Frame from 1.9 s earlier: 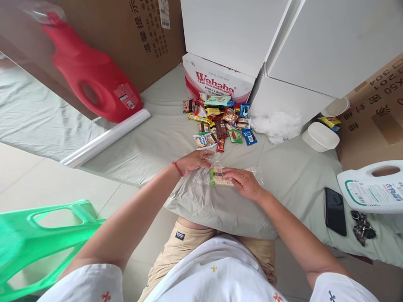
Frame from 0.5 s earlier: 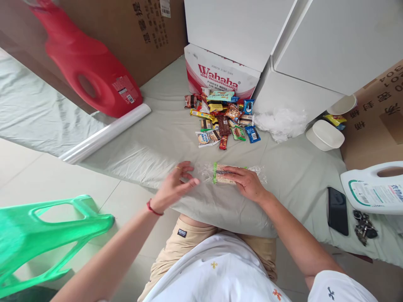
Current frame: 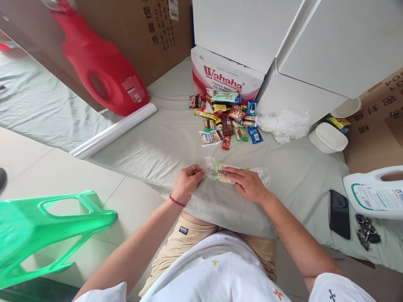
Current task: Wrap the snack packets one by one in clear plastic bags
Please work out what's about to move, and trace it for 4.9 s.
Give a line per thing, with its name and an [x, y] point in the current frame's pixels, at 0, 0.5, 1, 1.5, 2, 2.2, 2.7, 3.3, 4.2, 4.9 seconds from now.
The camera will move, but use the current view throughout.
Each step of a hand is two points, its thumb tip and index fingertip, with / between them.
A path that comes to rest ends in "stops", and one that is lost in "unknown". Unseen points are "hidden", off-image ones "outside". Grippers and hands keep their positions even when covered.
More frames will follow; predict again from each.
green-edged cracker packet: [227, 174] [229, 170] [223, 169] [232, 176] [241, 178] [241, 179] [234, 176] [237, 176] [238, 176] [227, 176]
clear plastic bag: [222, 172] [247, 175] [248, 175] [235, 177] [255, 181] [256, 182] [237, 175] [241, 175] [241, 176] [227, 176]
left hand: [208, 170]/[204, 173] [229, 176]/[236, 171] [232, 185]/[242, 175] [229, 180]/[235, 170] [232, 183]/[237, 174] [232, 183]/[237, 174] [228, 186]/[242, 177] [229, 181]/[237, 168] [237, 181]/[236, 170] [225, 173]/[228, 159]
right hand: [236, 181]/[220, 176] [234, 183]/[221, 178] [230, 175]/[222, 167] [235, 174]/[231, 159] [270, 176]/[268, 177] [281, 170]/[272, 172] [244, 167]/[243, 172] [227, 192]/[227, 175] [242, 200]/[234, 192] [232, 185]/[226, 166]

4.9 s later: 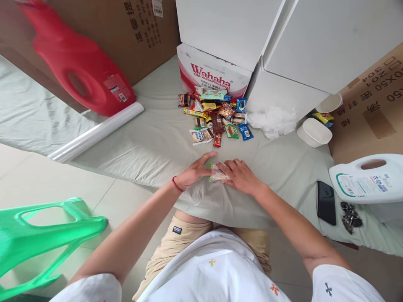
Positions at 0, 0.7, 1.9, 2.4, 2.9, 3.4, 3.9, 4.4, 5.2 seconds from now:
green-edged cracker packet: [219, 173] [220, 184] [312, 151] stops
clear plastic bag: [219, 174] [220, 184] [312, 151] stops
clear plastic bag: hidden hidden hidden [246, 156] [253, 170] [244, 173] [272, 171] [234, 182] [246, 180]
crumpled wad of plastic: hidden hidden hidden [239, 151] [237, 154] [232, 151] [241, 142] stops
left hand: [215, 169]/[219, 156] [225, 171]/[221, 164] [185, 172]/[189, 171] [211, 168]/[215, 171] [239, 160]/[229, 162] [235, 156]/[227, 157] [249, 167]/[242, 175] [238, 177]/[231, 186] [221, 173]/[218, 181]
right hand: [224, 181]/[218, 163] [228, 190]/[224, 184] [280, 122]/[285, 120] [252, 158]/[254, 157] [257, 173]/[258, 172] [249, 178]/[251, 175] [270, 181]/[274, 184] [241, 185]/[242, 189] [264, 179]/[262, 182]

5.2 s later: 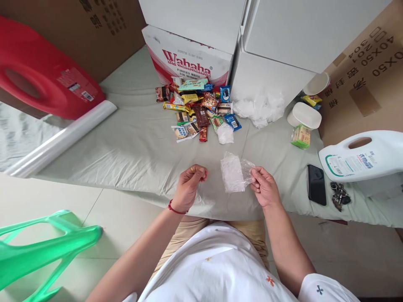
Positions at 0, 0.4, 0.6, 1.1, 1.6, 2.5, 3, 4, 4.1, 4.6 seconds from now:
clear plastic bag: [234, 173] [236, 179] [240, 161] [232, 178] [229, 172] [227, 175] [234, 179] [213, 168] [213, 170] [218, 171]
left hand: [206, 169]/[204, 177] [235, 163]/[230, 165] [224, 160]/[222, 163] [211, 172]/[205, 173] [212, 175]/[205, 176] [214, 193]/[214, 200] [208, 175]/[210, 185] unknown
right hand: [252, 170]/[251, 172] [246, 175]/[243, 176] [259, 169]/[258, 171] [270, 169]/[271, 171] unknown

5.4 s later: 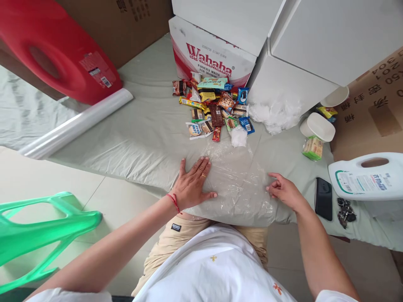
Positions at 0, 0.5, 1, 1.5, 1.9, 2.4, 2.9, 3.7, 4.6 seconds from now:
clear plastic bag: [234, 180] [230, 182] [230, 182] [230, 182] [230, 182] [230, 182] [230, 182] [230, 182] [219, 180]
mint green snack packet: [213, 83] [213, 83] [206, 81] [229, 199] [221, 165] [219, 166] [219, 166] [219, 166] [219, 173]
dark brown snack packet: [217, 116] [217, 116] [217, 116] [217, 116] [217, 116] [217, 116] [226, 115] [223, 163] [220, 165]
left hand: [217, 193]/[213, 164] [213, 191]/[208, 163] [213, 192]/[207, 162] [212, 196]/[206, 162] stops
right hand: [267, 183]/[268, 174] [251, 166]/[249, 161] [216, 80]/[216, 76] [231, 176]/[229, 179] [225, 159]/[222, 159] [223, 128]/[226, 126] [225, 126]/[227, 118] [223, 146]/[221, 140] [228, 172]/[219, 174]

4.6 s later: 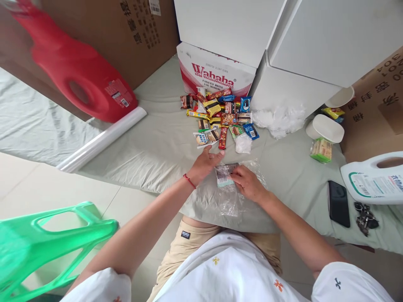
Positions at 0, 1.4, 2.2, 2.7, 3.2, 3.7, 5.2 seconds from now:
clear plastic bag: [227, 186] [232, 190] [236, 189] [233, 188] [225, 185] [217, 183] [221, 181]
mint green snack packet: [226, 180] [233, 179] [236, 179] [232, 182] [228, 185] stops
left hand: [223, 155]/[212, 146] [232, 180]/[241, 170] [226, 186]/[235, 178] [218, 187]/[235, 173] [220, 205]/[224, 186] [193, 176]/[194, 185] [208, 174]/[206, 174]
right hand: [235, 178]/[226, 181] [239, 183]/[234, 182] [255, 201]/[252, 193] [247, 175]/[242, 178] [231, 165]/[230, 168] stops

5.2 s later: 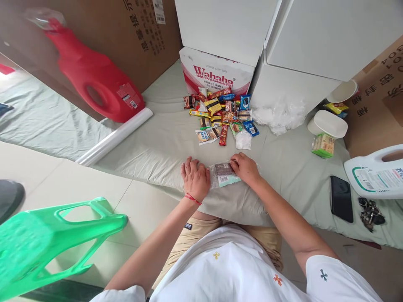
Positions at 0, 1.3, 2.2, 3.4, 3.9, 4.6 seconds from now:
clear plastic bag: [222, 175] [238, 171] [243, 169] [233, 170] [234, 171] [233, 169]
mint green snack packet: [227, 179] [226, 179] [237, 177] [235, 175] stops
dark brown snack packet: [225, 169] [228, 170] [236, 168] [232, 166] stops
left hand: [208, 168]/[207, 168] [225, 163]/[228, 168] [234, 169]/[232, 162] [228, 170]/[227, 156] [229, 170]/[235, 162] [234, 179]/[225, 164]
right hand: [232, 161]/[231, 162] [227, 173]/[223, 173] [249, 162]/[252, 163] [218, 198]/[217, 189] [221, 203]/[216, 192] [249, 190]/[243, 182]

